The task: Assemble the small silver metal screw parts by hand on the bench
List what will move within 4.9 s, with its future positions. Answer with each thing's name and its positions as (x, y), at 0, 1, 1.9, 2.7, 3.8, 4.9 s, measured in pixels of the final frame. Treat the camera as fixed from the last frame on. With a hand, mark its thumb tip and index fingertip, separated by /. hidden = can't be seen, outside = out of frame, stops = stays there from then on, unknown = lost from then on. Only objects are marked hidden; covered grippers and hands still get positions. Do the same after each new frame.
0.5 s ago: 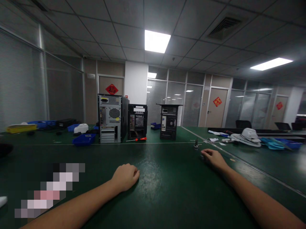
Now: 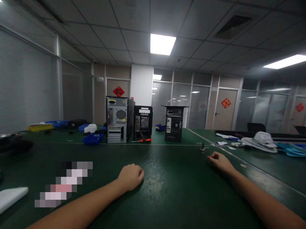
small silver metal bolt with nut: (209, 160) (165, 181) (167, 175) (164, 184) (209, 159) (212, 162)
left hand: (144, 171)/(139, 179) (164, 186)/(163, 179) (164, 184)/(158, 190) (163, 191)/(159, 189) (147, 173)/(141, 180) (148, 174)/(142, 180)
right hand: (208, 157)/(210, 160) (168, 189)/(160, 174) (169, 179)/(161, 171) (165, 190)/(157, 180) (209, 159)/(207, 156) (215, 157)/(212, 156)

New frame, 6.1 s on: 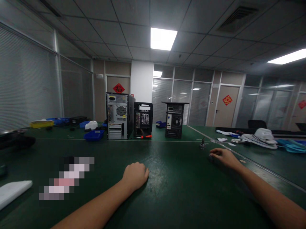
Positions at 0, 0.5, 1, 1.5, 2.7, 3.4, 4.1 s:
small silver metal bolt with nut: (211, 156) (211, 157) (211, 155) (211, 156) (156, 171) (161, 167) (158, 173)
left hand: (149, 168)/(143, 175) (148, 168)/(143, 174) (148, 168)/(143, 174) (149, 168)/(143, 175) (155, 172)/(154, 175) (155, 175)/(155, 175) (156, 174)/(157, 178)
right hand: (212, 154)/(210, 153) (211, 153)/(210, 154) (211, 154)/(210, 154) (210, 156)/(210, 153) (157, 180)/(152, 169) (162, 170)/(155, 161) (158, 179)/(151, 172)

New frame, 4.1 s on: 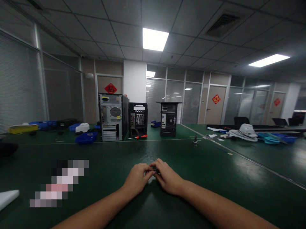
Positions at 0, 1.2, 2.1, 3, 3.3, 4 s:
small silver metal bolt with nut: (155, 170) (169, 156) (200, 149) (201, 153) (203, 152) (208, 150)
left hand: (154, 171)/(154, 175) (152, 170)/(151, 171) (142, 167)/(137, 174) stops
right hand: (155, 175)/(149, 169) (167, 159)/(164, 155) (200, 151)/(198, 148) (207, 151)/(208, 150) unknown

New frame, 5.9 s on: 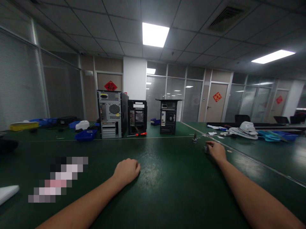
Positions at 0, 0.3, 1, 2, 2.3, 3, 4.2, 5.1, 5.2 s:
small silver metal bolt with nut: (206, 150) (206, 150) (206, 150) (206, 151) (206, 150) (174, 154) (152, 168) (161, 160) (170, 152)
left hand: (140, 164)/(135, 171) (140, 164)/(135, 172) (140, 164)/(135, 171) (140, 164)/(135, 172) (140, 164)/(135, 172) (143, 165)/(139, 166) (147, 172)/(146, 169) (149, 172)/(142, 174) (149, 171)/(142, 174)
right hand: (208, 145)/(206, 143) (208, 145)/(206, 143) (207, 145)/(205, 143) (205, 145)/(206, 147) (204, 145)/(203, 146) (176, 159)/(170, 147) (151, 173)/(146, 165) (159, 162)/(156, 159) (168, 154)/(165, 152)

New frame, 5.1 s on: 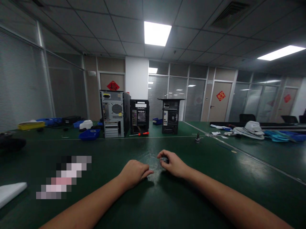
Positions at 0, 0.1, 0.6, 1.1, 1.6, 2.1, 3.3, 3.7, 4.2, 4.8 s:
small silver metal bolt with nut: (164, 160) (173, 152) (201, 145) (203, 150) (203, 150) (203, 149) (200, 148) (171, 156) (156, 168) (158, 160)
left hand: (152, 172)/(144, 174) (152, 171)/(144, 173) (151, 169)/(144, 173) (151, 169)/(144, 173) (151, 168)/(144, 173) (151, 168)/(144, 173) (151, 168)/(144, 173) (151, 169)/(147, 168) (151, 172)/(149, 172) (150, 169)/(149, 168)
right hand: (162, 162)/(158, 159) (171, 154)/(168, 152) (202, 148)/(198, 145) (205, 139)/(201, 138) (207, 145)/(206, 143) (206, 146)/(204, 145) (199, 152)/(197, 144) (170, 162)/(167, 153) (157, 176)/(151, 164) (160, 166)/(152, 157)

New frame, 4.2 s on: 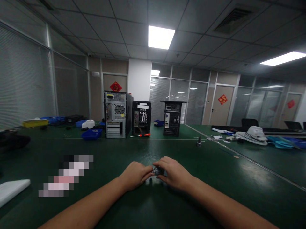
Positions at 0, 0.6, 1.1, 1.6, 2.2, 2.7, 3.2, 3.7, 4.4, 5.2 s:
small silver metal bolt with nut: (157, 170) (160, 162) (157, 170) (156, 174) (204, 151) stops
left hand: (153, 174)/(150, 174) (152, 171)/(151, 170) (152, 174)/(149, 175) (155, 177)/(146, 178) stops
right hand: (159, 178)/(152, 166) (161, 168)/(154, 159) (151, 174)/(153, 170) (153, 177)/(155, 177) (202, 147)/(201, 151) (206, 143)/(206, 144) (205, 148)/(202, 146) stops

